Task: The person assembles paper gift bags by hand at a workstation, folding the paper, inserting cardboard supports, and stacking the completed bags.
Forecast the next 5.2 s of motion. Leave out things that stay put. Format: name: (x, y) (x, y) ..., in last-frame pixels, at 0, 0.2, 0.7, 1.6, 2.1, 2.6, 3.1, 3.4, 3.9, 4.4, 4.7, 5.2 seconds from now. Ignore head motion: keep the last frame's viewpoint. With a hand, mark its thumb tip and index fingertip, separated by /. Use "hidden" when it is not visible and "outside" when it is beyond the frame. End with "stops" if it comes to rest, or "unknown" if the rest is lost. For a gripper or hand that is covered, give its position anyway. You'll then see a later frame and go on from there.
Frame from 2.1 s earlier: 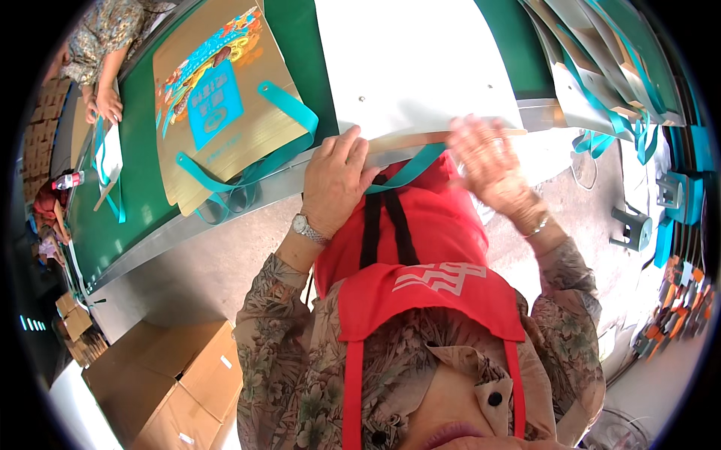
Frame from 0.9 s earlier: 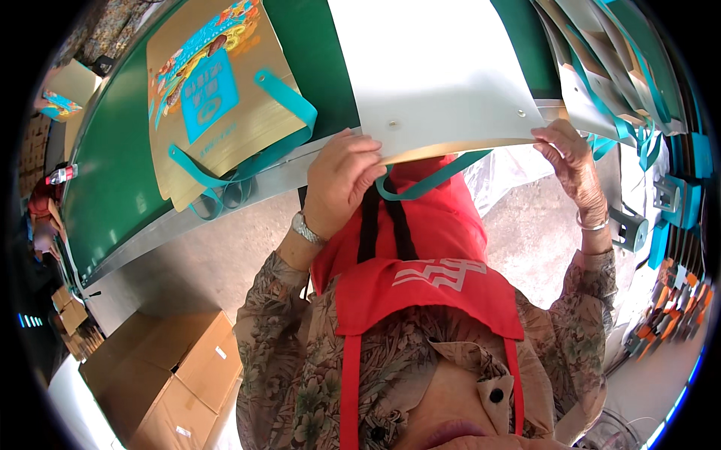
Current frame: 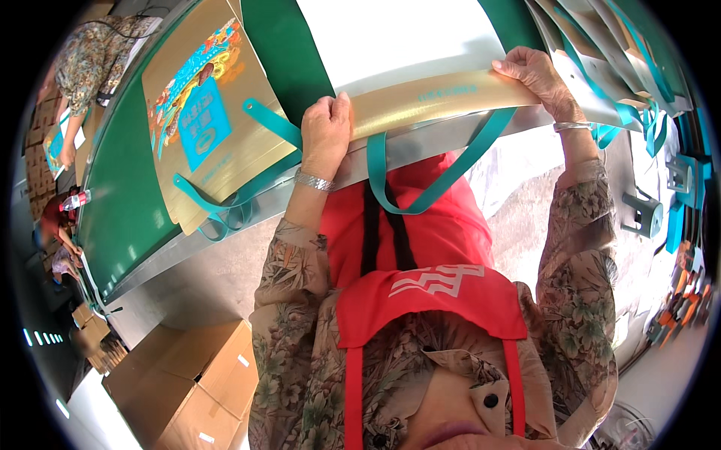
gold and white paper bag with teal handles: (406, 45) (406, 52) (406, 54) (409, 32) (408, 34) (408, 38) outside outside (400, 36) (400, 47) (410, 39) (410, 74)
left hand: (345, 89)/(338, 115) (348, 102)/(337, 128) (356, 114)/(338, 130) (460, 152)/(423, 99) (416, 116)/(414, 99) (416, 106)/(391, 77) (431, 116)/(396, 79) (424, 126)/(393, 85) (407, 203)/(385, 153) (293, 60)/(325, 35) (307, 68)/(342, 54) (315, 81)/(346, 54)
right hand: (491, 62)/(503, 67) (495, 70)/(510, 81) (487, 79)/(491, 64) (408, 102)/(413, 59) (450, 103)/(469, 99) (445, 90)/(454, 58) (444, 97)/(458, 57) (450, 87)/(467, 50) (498, 57)/(469, 33) (488, 51)/(466, 35) (499, 75)/(475, 53) (501, 137)/(477, 113)

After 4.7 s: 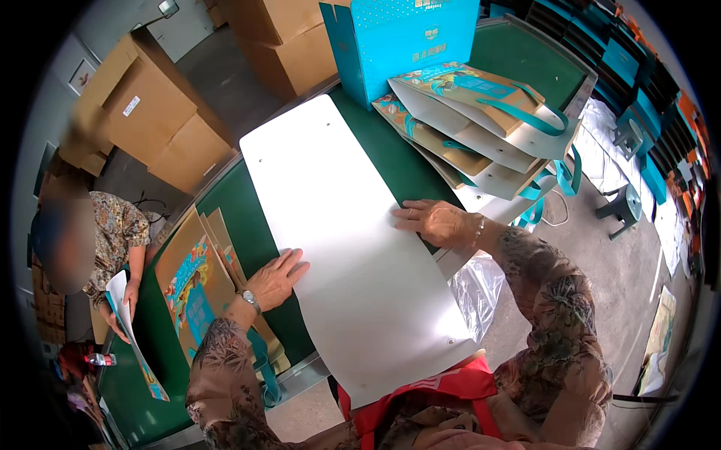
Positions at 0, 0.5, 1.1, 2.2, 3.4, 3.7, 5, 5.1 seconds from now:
gold and white paper bag with teal handles: (349, 236) (358, 266) (378, 276) (345, 199) (334, 190) (321, 193) (317, 247) (314, 244)
left hand: (286, 279)/(307, 263) (295, 289)/(310, 262) (319, 278)/(317, 262) (320, 251)/(307, 268) (372, 260)/(367, 246) (363, 246)/(355, 241) (348, 285)/(312, 264) (348, 286)/(313, 265)
right hand: (423, 230)/(399, 223) (443, 278)/(414, 275) (475, 258)/(463, 237) (410, 189)/(425, 175) (380, 257)/(368, 225) (380, 232)/(368, 220) (287, 192)/(290, 170) (285, 190)/(289, 169)

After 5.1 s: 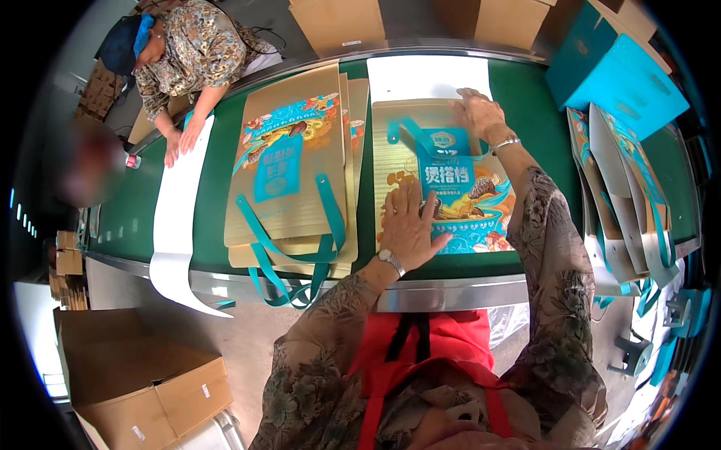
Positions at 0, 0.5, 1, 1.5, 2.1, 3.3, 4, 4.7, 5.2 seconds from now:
gold and white paper bag with teal handles: (443, 174) (441, 170) (448, 170) (438, 286) (435, 251) (451, 245) (452, 238) (453, 229) (458, 221)
left hand: (447, 233)/(431, 192) (446, 237)/(435, 201) (442, 228)/(436, 198) (364, 339)/(301, 293) (373, 367)/(365, 362) (397, 301)/(383, 298) (455, 329)/(459, 288) (451, 331)/(451, 284) (414, 323)/(413, 283)
right hand: (448, 109)/(460, 95) (435, 124)/(458, 108) (450, 132)/(457, 100) (479, 362)/(521, 333) (455, 357)/(462, 356) (462, 299)/(472, 296) (468, 294)/(481, 283) (496, 290)/(497, 266) (484, 317)/(500, 273)

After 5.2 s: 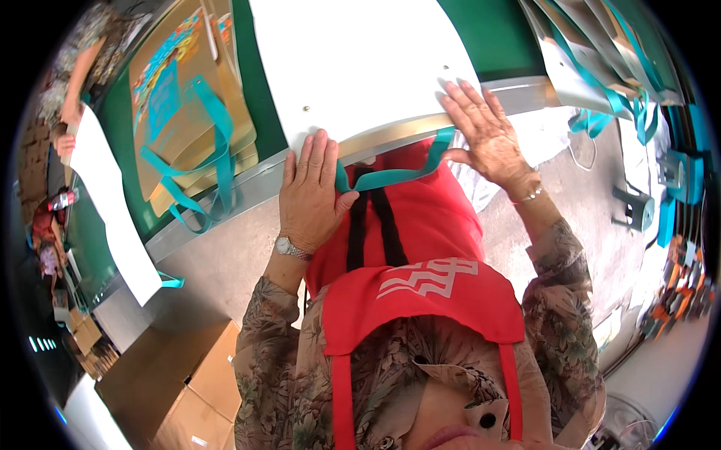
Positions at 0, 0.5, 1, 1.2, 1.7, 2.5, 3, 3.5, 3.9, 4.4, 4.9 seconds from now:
gold and white paper bag with teal handles: (360, 51) (353, 46) (352, 53) (354, 54) (367, 50) (381, 49) (377, 49) (373, 30) (373, 42) (361, 27) (371, 53)
left hand: (358, 189)/(334, 140) (325, 175)/(332, 149) (323, 177)/(331, 152) (318, 186)/(332, 164) (321, 168)/(319, 154) (314, 96)/(314, 122) (325, 113)/(294, 132) (389, 140)/(364, 86) (404, 153)/(374, 89) (380, 183)/(384, 146) (337, 147)/(337, 113)
right hand: (445, 159)/(442, 97) (469, 129)/(448, 99) (473, 128)/(455, 103) (482, 131)/(457, 110) (506, 137)/(500, 119) (475, 75)/(493, 98) (468, 88)/(501, 75) (383, 147)/(378, 91) (428, 158)/(427, 76) (453, 163)/(435, 129) (566, 73)/(554, 30)

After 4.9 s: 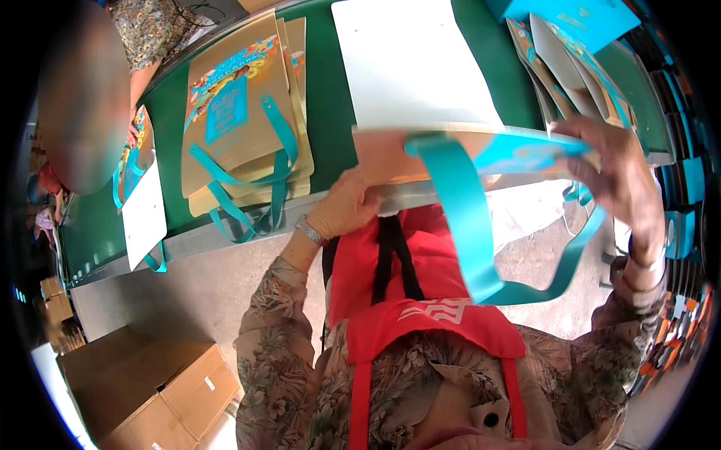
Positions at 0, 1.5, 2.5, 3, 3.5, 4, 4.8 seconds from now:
gold and white paper bag with teal handles: (439, 129) (655, 95) (588, 79) stops
gold and white paper bag with teal handles: (233, 110) (233, 110) (233, 110) (234, 109) (224, 102) (364, 7) (493, 8)
left hand: (386, 194)/(390, 166) (380, 169)/(378, 151) (393, 177)/(392, 163) (271, 173)/(237, 140) (216, 137)/(216, 125) (112, 83)/(134, 77) outside

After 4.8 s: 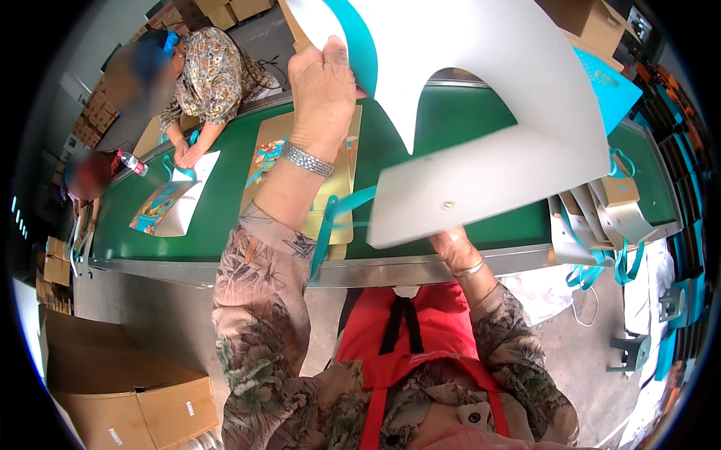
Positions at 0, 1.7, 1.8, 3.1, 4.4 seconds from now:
gold and white paper bag with teal handles: (507, 112) (442, 234) (442, 235) (444, 228) (441, 226)
left hand: (334, 37)/(351, 59) (401, 291)/(408, 274) (402, 290)/(409, 275) (406, 272)/(397, 260) (407, 288)/(415, 267)
right hand: (435, 198)/(419, 193) (457, 293)/(457, 276) (458, 292)/(458, 276) (404, 316)/(408, 273) (505, 281)/(496, 265)

